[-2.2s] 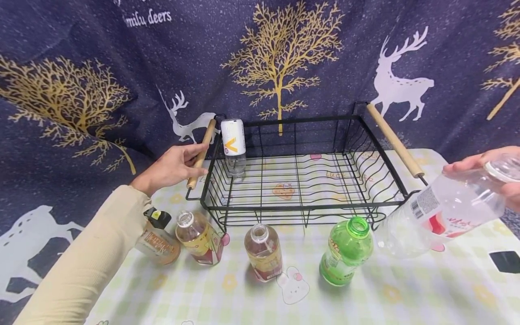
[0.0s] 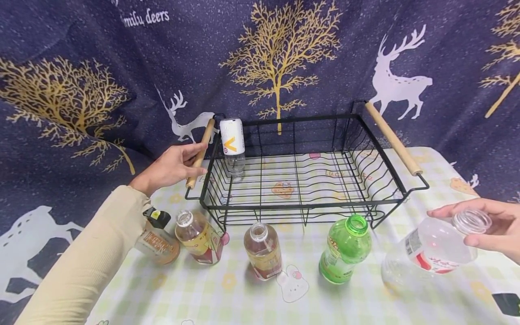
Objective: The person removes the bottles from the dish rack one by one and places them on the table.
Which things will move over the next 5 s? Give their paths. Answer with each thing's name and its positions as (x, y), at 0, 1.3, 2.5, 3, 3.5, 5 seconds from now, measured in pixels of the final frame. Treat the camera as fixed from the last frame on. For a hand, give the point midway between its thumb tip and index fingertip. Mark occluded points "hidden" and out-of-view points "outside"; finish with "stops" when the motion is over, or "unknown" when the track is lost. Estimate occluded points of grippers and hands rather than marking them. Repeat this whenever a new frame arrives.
right hand: (451, 228) (446, 231) (463, 186) (446, 154) (426, 154) (416, 164)

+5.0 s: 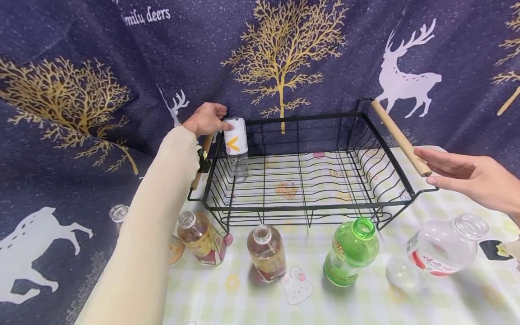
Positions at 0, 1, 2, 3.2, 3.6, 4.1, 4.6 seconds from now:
clear bottle with white and yellow label: (236, 148) (236, 148) (239, 146) (234, 142) (232, 139) (233, 136) (231, 135)
left hand: (228, 116) (224, 117) (232, 121) (225, 116) (225, 114) (223, 112) (218, 106)

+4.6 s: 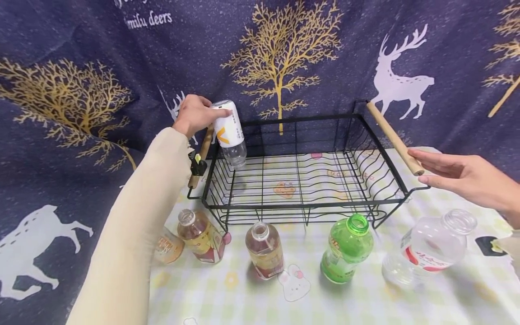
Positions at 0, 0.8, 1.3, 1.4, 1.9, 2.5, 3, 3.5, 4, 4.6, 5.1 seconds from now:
clear bottle with white and yellow label: (230, 135) (235, 135) (237, 137) (238, 137) (244, 138) (247, 136) (249, 133) (259, 136) (271, 132) (288, 141) (290, 146)
left hand: (218, 107) (222, 107) (228, 110) (228, 109) (231, 111) (230, 109) (225, 105) (228, 113) (235, 115) (247, 124) (254, 123)
right hand: (416, 163) (419, 162) (422, 158) (423, 157) (429, 152) (433, 154) (432, 153) (428, 156) (424, 158) (409, 162) (410, 164)

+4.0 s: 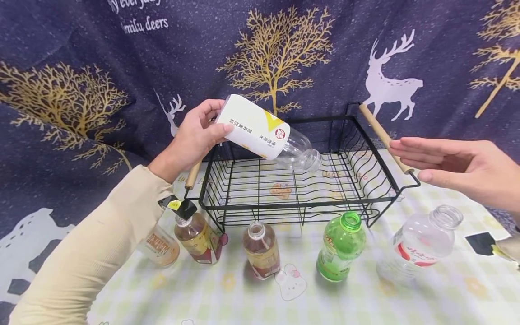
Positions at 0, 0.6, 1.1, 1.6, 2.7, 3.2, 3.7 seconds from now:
clear bottle with white and yellow label: (266, 133) (282, 142) (284, 146) (300, 148) (332, 155) (343, 158) (359, 152)
left hand: (231, 117) (242, 125) (249, 125) (253, 132) (269, 145) (276, 149) (272, 148)
right hand: (411, 157) (398, 161) (399, 162) (394, 160) (395, 162) (400, 162) (419, 155)

